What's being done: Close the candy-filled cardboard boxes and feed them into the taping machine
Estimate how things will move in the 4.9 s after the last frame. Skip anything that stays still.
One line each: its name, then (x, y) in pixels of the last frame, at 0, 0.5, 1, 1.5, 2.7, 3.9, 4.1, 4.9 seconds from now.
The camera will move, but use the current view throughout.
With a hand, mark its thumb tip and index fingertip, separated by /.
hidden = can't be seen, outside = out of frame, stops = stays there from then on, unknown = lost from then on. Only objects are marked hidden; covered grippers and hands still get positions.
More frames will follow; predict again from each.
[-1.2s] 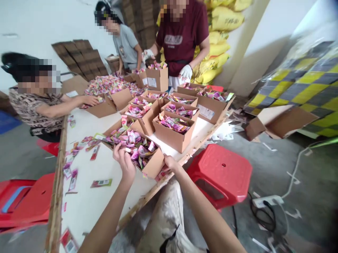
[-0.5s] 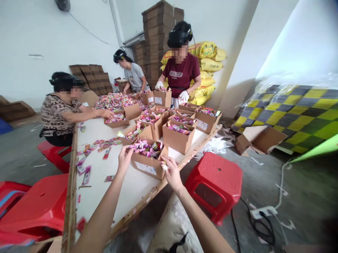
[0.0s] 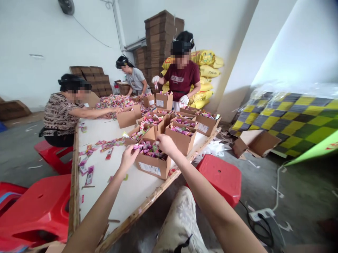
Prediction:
candy-filled cardboard box: (153, 160) (151, 159) (153, 155) (156, 153) (158, 153) outside outside outside
left hand: (138, 149)/(139, 147) (145, 149)/(143, 153) (148, 151)/(146, 153) (152, 143)/(149, 148) (152, 151)/(147, 146) outside unknown
right hand: (158, 145)/(156, 145) (162, 151)/(160, 148) (152, 157)/(152, 158) (155, 148)/(153, 150) (157, 169)/(154, 148) outside unknown

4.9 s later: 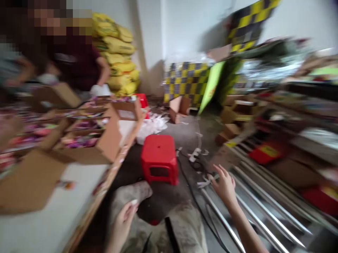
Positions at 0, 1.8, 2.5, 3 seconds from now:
candy-filled cardboard box: (26, 172) (260, 207) (246, 200) (235, 203)
right hand: (211, 174)/(214, 166) (311, 223)/(302, 204) (263, 186)/(259, 187) (243, 198)/(236, 189)

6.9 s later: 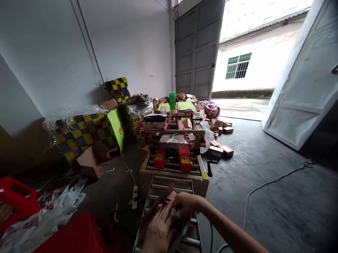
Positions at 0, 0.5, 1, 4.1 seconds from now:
candy-filled cardboard box: (164, 218) (162, 220) (158, 228) hidden
left hand: (174, 228)/(176, 209) (168, 224)/(166, 202) (139, 214)/(141, 198) (181, 219)/(182, 209)
right hand: (180, 218)/(173, 214) (169, 191)/(166, 188) (156, 223)/(154, 207) (176, 204)/(177, 201)

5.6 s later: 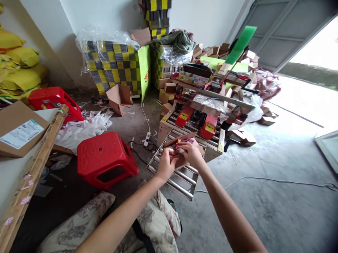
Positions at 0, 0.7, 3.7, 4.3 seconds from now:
candy-filled cardboard box: (18, 130) (18, 130) (172, 165) (177, 162)
left hand: (176, 156)/(173, 149) (175, 159)/(169, 144) (154, 179)/(153, 180) (170, 181)/(166, 174)
right hand: (180, 149)/(176, 148) (179, 148)/(177, 147) (188, 157)/(185, 153) (190, 173)/(182, 164)

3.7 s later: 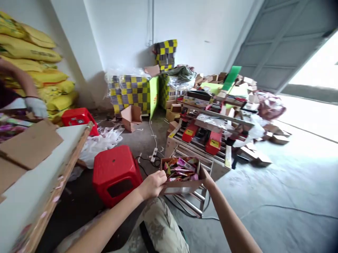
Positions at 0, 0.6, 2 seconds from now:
candy-filled cardboard box: (181, 175) (186, 171) (184, 171)
left hand: (165, 185)/(165, 186) (180, 188)/(176, 182) (181, 172)/(181, 168)
right hand: (195, 167)/(193, 165) (197, 181)/(190, 174) (188, 166)/(191, 158)

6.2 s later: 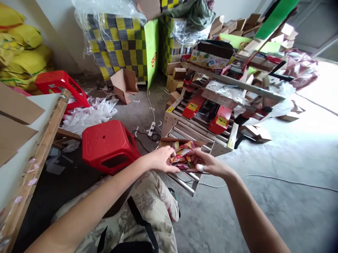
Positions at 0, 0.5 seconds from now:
left hand: (179, 172)/(175, 157) (177, 153)/(177, 147)
right hand: (197, 169)/(188, 156) (192, 155)/(193, 147)

